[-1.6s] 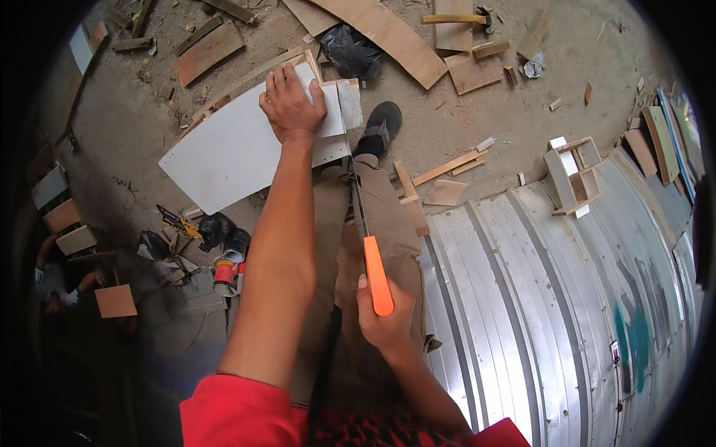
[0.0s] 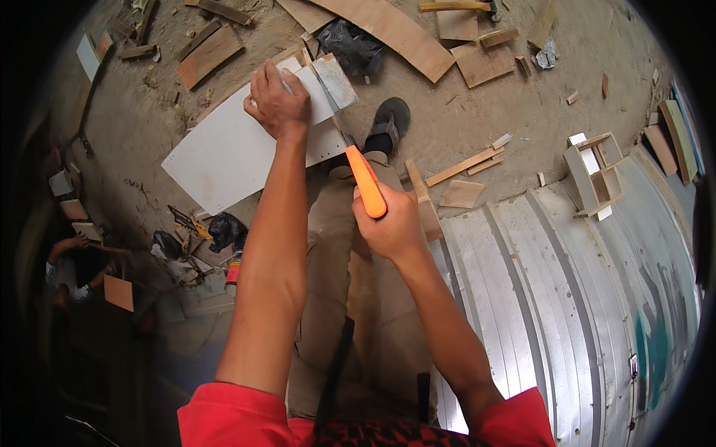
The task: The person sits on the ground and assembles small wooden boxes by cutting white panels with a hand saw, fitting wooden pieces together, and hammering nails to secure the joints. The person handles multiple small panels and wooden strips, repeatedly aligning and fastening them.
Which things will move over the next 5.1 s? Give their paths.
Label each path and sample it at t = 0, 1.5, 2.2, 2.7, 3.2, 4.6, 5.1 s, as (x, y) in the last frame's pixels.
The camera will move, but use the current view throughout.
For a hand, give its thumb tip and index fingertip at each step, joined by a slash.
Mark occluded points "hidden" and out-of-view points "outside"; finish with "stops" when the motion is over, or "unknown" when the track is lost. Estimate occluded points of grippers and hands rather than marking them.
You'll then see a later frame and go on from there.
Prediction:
hand saw with orange handle: (348, 149) (352, 150) (354, 140) (404, 129) (416, 46) (433, 137) (433, 137)
small brown-backed panel: hidden hidden hidden hidden hidden (295, 126) (286, 144)
left hand: (288, 72)/(271, 59) (301, 78)/(275, 65) (300, 76)/(274, 64) (300, 75)/(275, 65) (260, 92)/(234, 80) (253, 147)/(235, 126) (246, 166)/(226, 143)
right hand: (358, 197)/(364, 198) (344, 196)/(350, 197) (350, 177)/(360, 192) (404, 203)/(415, 209) (416, 109)/(420, 98) (330, 110)/(329, 75) (321, 150)/(315, 96)

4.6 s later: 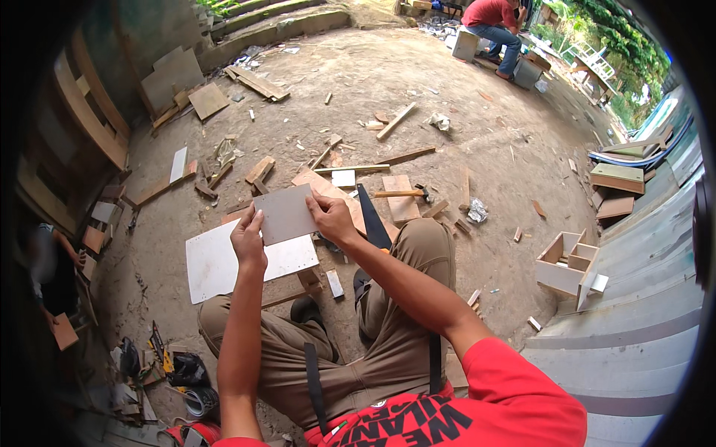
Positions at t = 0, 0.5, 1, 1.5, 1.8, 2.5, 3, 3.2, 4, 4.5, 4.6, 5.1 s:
small white panel: hidden hidden hidden (282, 218) (279, 221) (278, 228) (287, 200) (291, 191) (290, 235) stops
small brown-backed panel: (285, 215) (278, 209) (281, 208) (264, 237) (259, 236) (259, 239) (270, 220) (279, 217) (287, 244) stops
left hand: (259, 211)/(255, 201) (251, 214)/(247, 203) (255, 216)/(249, 203) (253, 221)/(277, 211) (250, 216)/(275, 206) (244, 207)/(275, 205) (252, 216)/(265, 206) (250, 211)/(254, 211) (269, 224)/(271, 218) stops
right hand: (307, 200)/(310, 192) (296, 201)/(300, 179) (281, 224)/(304, 175) (281, 254)/(296, 197) (282, 262)/(300, 195) (287, 272)/(279, 198) (281, 219)/(301, 194) (289, 209)/(296, 208) (279, 226)/(283, 225) (286, 211)/(290, 213) (281, 227)/(284, 224) (287, 223)/(294, 225)

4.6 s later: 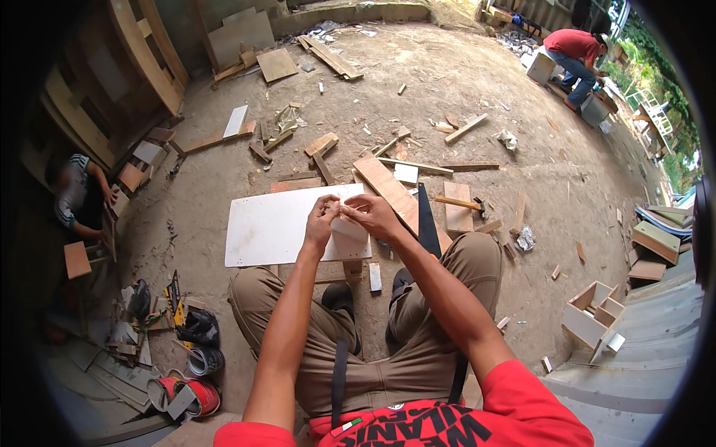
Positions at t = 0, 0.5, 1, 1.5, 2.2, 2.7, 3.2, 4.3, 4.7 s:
left hand: (337, 202)/(339, 198) (337, 201)/(339, 197) (339, 202)/(339, 200) (345, 201)/(339, 202) (341, 200)/(340, 200) (336, 203)/(336, 203) (340, 208)/(340, 203) (326, 195)/(340, 195) (327, 190)/(346, 192)
right hand: (344, 209)/(347, 206) (351, 206)/(356, 209) (357, 205)/(363, 209) (360, 209)/(365, 211) (351, 218)/(357, 204) (349, 224)/(356, 207) (350, 224)/(353, 205) (352, 205)/(349, 197) (352, 207)/(345, 191)

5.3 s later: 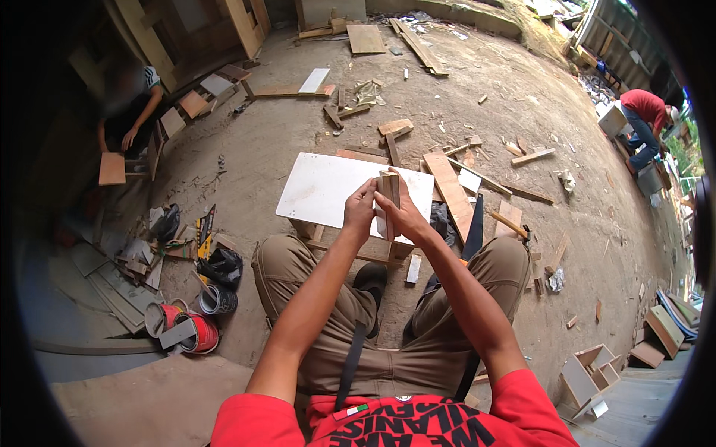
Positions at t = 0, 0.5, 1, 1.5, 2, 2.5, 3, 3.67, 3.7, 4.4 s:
small white panel: (394, 199) (395, 192) (435, 178) (437, 210) (445, 202) (448, 201) (441, 181) (403, 132) (402, 134) (425, 152)
small brown-backed panel: (386, 206) (387, 211) (399, 191) (412, 205) (420, 198) (421, 196) (399, 204) (384, 183) (385, 185) (408, 195)
left hand: (370, 179)/(380, 179) (378, 180)/(387, 175) (417, 184)/(411, 153) (412, 241)/(418, 174) (418, 230)/(428, 160) (422, 228)/(430, 160) (418, 185)/(412, 142) (365, 146)/(379, 147) (368, 148)/(379, 149) (370, 156)/(393, 156)
right hand: (377, 197)/(393, 169) (380, 197)/(393, 165) (424, 196)/(434, 151) (429, 243)/(438, 177) (437, 232)/(445, 164) (438, 231)/(447, 164) (426, 200)/(430, 160) (435, 168)/(452, 147) (419, 181)/(439, 155) (399, 211)/(407, 170)

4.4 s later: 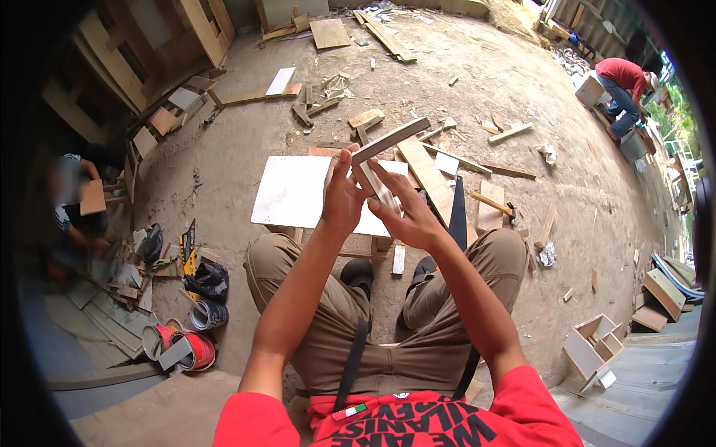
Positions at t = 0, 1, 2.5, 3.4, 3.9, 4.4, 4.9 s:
small white panel: (390, 141) (396, 151) (398, 153) (389, 192) (381, 178) (384, 184) (382, 187)
small brown-backed panel: (377, 188) (379, 199) (383, 225) (370, 217) (364, 204) (366, 198) (365, 196)
left hand: (333, 152)/(358, 149) (343, 166)/(362, 160) (335, 172)/(399, 174) (384, 206)/(359, 163) (382, 205)/(359, 148) (384, 214)/(360, 160) (387, 217)/(361, 168)
right hand: (369, 206)/(374, 162) (376, 214)/(378, 171) (429, 173)/(435, 141) (398, 207)/(377, 168) (399, 197)/(367, 171) (393, 199)/(370, 175) (403, 203)/(367, 181)

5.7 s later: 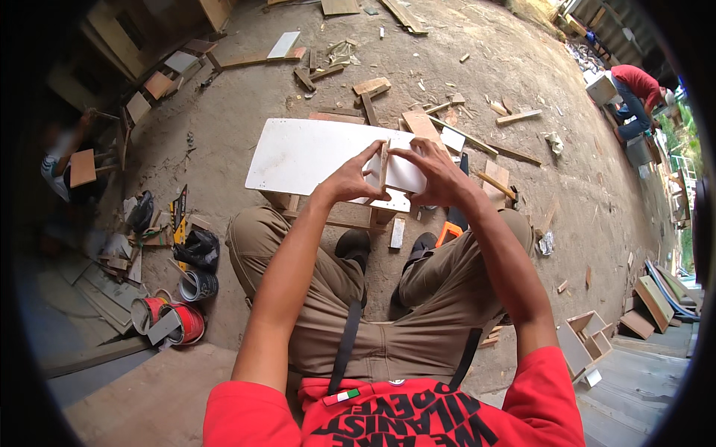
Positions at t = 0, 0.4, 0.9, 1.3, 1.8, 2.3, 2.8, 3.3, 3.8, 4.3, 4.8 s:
small white panel: (405, 171) (402, 171) (397, 170) (394, 172) (393, 173) (394, 172) (396, 172) (400, 166) (387, 153) (395, 153) (406, 143)
small brown-backed panel: (381, 170) (381, 170) (376, 169) (373, 173) (372, 172) (370, 168) (365, 174) stops
left hand: (388, 201)/(383, 141) (386, 201)/(381, 143) (387, 204)/(379, 141) (387, 210)/(380, 141) (389, 210)/(380, 142) (381, 204)/(382, 138) (374, 205)/(370, 140) (387, 200)/(376, 141) (389, 182)/(356, 137) (387, 187)/(359, 140) (389, 186)/(349, 142)
right hand: (414, 196)/(392, 149) (413, 200)/(395, 141) (409, 199)/(387, 145) (405, 201)/(386, 145) (401, 205)/(384, 146) (405, 203)/(385, 148) (412, 160)/(447, 157) (406, 163)/(424, 156) (395, 157)/(402, 158) (403, 159)/(414, 155) (411, 154)/(419, 155)

